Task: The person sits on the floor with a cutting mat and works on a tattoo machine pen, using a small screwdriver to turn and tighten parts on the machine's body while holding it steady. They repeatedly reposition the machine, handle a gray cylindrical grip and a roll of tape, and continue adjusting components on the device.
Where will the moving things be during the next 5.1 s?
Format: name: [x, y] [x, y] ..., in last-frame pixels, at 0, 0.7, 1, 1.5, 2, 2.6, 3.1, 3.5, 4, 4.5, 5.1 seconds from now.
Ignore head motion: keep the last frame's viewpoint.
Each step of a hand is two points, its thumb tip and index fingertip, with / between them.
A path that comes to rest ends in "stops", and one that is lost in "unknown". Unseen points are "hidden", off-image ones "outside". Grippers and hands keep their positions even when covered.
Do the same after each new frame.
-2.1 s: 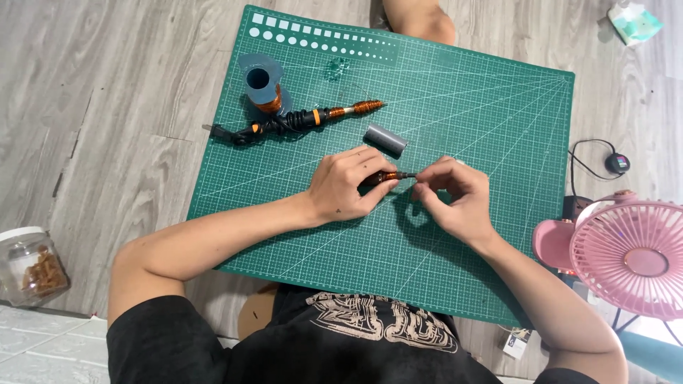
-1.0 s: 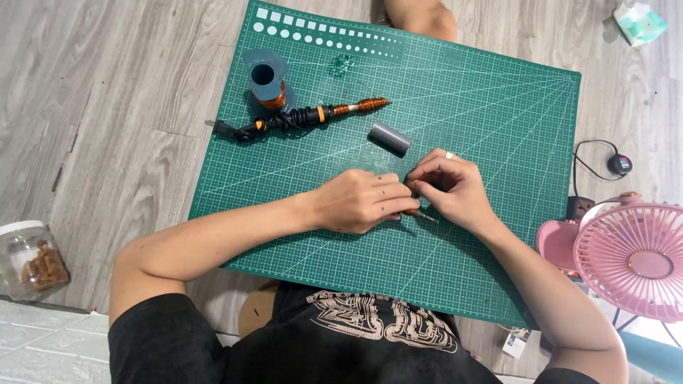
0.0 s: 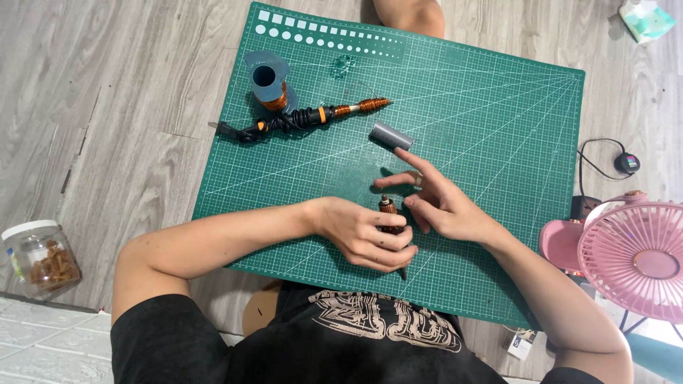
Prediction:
copper-wound motor armature: [393, 226] [392, 230] [391, 227] [392, 230] [395, 240] [392, 198] [393, 189] [392, 197] [388, 189] [390, 183] [395, 192]
left hand: [400, 257]/[408, 252] [400, 264]/[409, 262] [400, 259]/[412, 258] [399, 263]/[409, 262] [398, 277]/[408, 274] [413, 215]/[424, 212] [407, 196]/[416, 183] [405, 203]/[414, 192] [402, 197]/[411, 182] [403, 187]/[414, 171] [398, 196]/[420, 186]
right hand: [411, 197]/[397, 151] [423, 185]/[409, 190] [487, 142]/[478, 147] [469, 161]/[457, 172] [439, 157]/[438, 137] [463, 144]/[459, 145] [485, 138]/[502, 125] [438, 189]/[412, 169] [423, 183]/[418, 181] [424, 191]/[416, 188] [428, 179]/[428, 173]

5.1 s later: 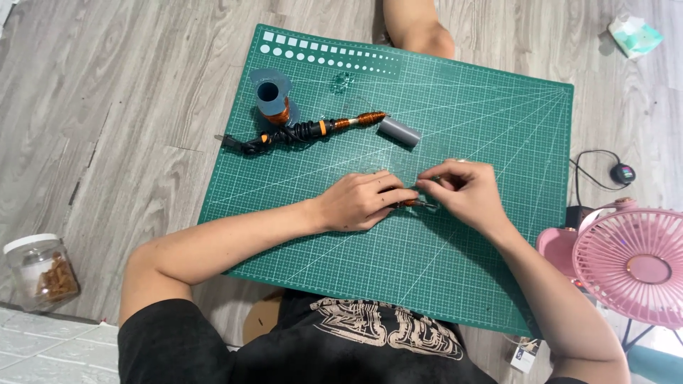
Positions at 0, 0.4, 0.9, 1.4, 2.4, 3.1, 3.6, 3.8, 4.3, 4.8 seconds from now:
copper-wound motor armature: [392, 199] [384, 188] [386, 200] [378, 176] [379, 178] [378, 177] [382, 199] [384, 198] [380, 199] [381, 191]
left hand: [394, 204]/[415, 192] [394, 192]/[406, 172] [393, 202]/[406, 189] [387, 183]/[398, 164] [388, 186]/[400, 166] [388, 183]/[400, 165] [386, 201]/[401, 191] [388, 199]/[405, 190] [387, 195]/[398, 191] [387, 191]/[405, 179]
right hand: [423, 186]/[422, 181] [412, 199]/[409, 194] [423, 181]/[423, 182] [412, 190]/[411, 188] [410, 196]/[405, 198] [411, 190]/[407, 188] [414, 187]/[415, 183] [409, 188]/[410, 183] [408, 190]/[403, 194] [406, 195]/[408, 194]

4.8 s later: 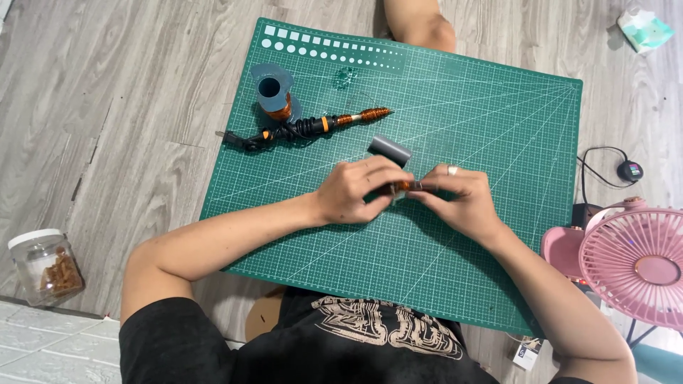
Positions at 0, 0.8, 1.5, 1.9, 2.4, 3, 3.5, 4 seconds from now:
copper-wound motor armature: [386, 189] [390, 206] [385, 178] [382, 180] [382, 178] [383, 201] [383, 187] [375, 164]
left hand: [393, 189]/[412, 177] [397, 211]/[411, 199] [399, 180]/[404, 162] [399, 180]/[401, 167] [400, 179]/[397, 172] [404, 206]/[401, 195] [405, 192]/[408, 182] [392, 167]/[399, 162]
right hand: [413, 193]/[414, 192] [414, 193]/[417, 192] [410, 193]/[404, 187] [407, 200]/[401, 194] [431, 175]/[448, 183] [422, 186]/[432, 176] [411, 200]/[416, 186] [401, 209]/[418, 203]

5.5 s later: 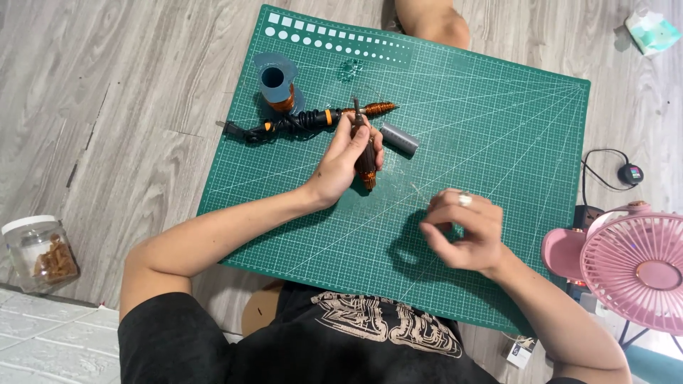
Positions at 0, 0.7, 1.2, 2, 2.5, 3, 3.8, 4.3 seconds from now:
copper-wound motor armature: [365, 158] [352, 146] [342, 133] [364, 135] [383, 166] [392, 184] [391, 195] [387, 174]
left hand: [361, 125]/[367, 130] [339, 111]/[349, 115] [325, 100]/[335, 104] [373, 140]/[374, 130] [398, 176]/[401, 153] [410, 194]/[417, 172] [405, 202]/[418, 186] [402, 184]/[410, 163]
right hand: [419, 224]/[422, 230] [395, 239]/[395, 237] [420, 228]/[411, 225] [444, 184]/[463, 173] [415, 209]/[426, 154] [431, 182]/[422, 177] [427, 184]/[424, 179] [420, 192]/[415, 189]

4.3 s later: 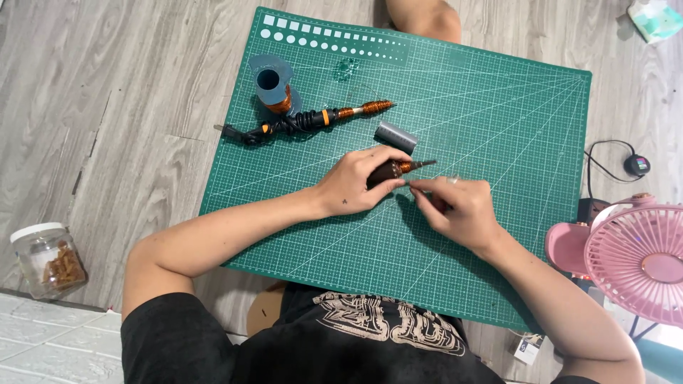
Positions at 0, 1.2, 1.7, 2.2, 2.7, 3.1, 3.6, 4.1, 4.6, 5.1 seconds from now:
copper-wound motor armature: [385, 172] [392, 194] [392, 196] [390, 178] [391, 190] [390, 193] [389, 181] [388, 191] [393, 195] [388, 174]
left hand: [400, 182]/[408, 161] [405, 199]/[419, 183] [404, 203]/[419, 187] [403, 182]/[413, 168] [403, 191]/[414, 180] [400, 196]/[409, 183] [401, 185]/[412, 172] [405, 190]/[411, 180] [405, 197]/[419, 182] [404, 176]/[410, 162]
right hand: [418, 190]/[413, 187] [428, 193]/[425, 195] [428, 186]/[426, 183] [423, 184]/[420, 181] [421, 196]/[423, 200] [426, 182]/[426, 181] [419, 185]/[420, 182] [424, 184]/[417, 188] [422, 185]/[423, 183] [410, 200]/[406, 194]

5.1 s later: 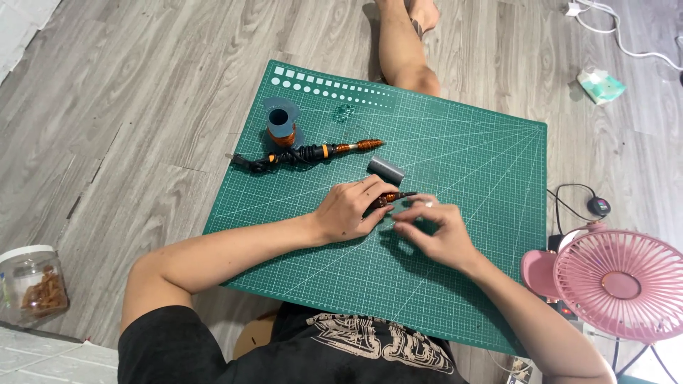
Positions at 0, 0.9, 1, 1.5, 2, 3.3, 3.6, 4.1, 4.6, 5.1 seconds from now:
copper-wound motor armature: [376, 202] [371, 208] [371, 216] [373, 227] [375, 219] [369, 193] [370, 197] [371, 201] [372, 207] [370, 210]
left hand: [390, 204]/[395, 191] [393, 211]/[388, 206] [394, 222]/[388, 216] [393, 237]/[392, 226] [389, 228]/[400, 217] [394, 195]/[390, 186] [391, 195]/[390, 191] [391, 201]/[390, 196] [392, 206]/[390, 203] [388, 218]/[387, 215]
right hand: [396, 225]/[392, 219] [409, 215]/[405, 209] [408, 219]/[404, 214] [401, 222]/[401, 217] [402, 214]/[405, 207] [392, 236]/[411, 233] [402, 214]/[422, 219] [410, 201]/[408, 193] [415, 211]/[407, 207] [410, 225]/[400, 222]

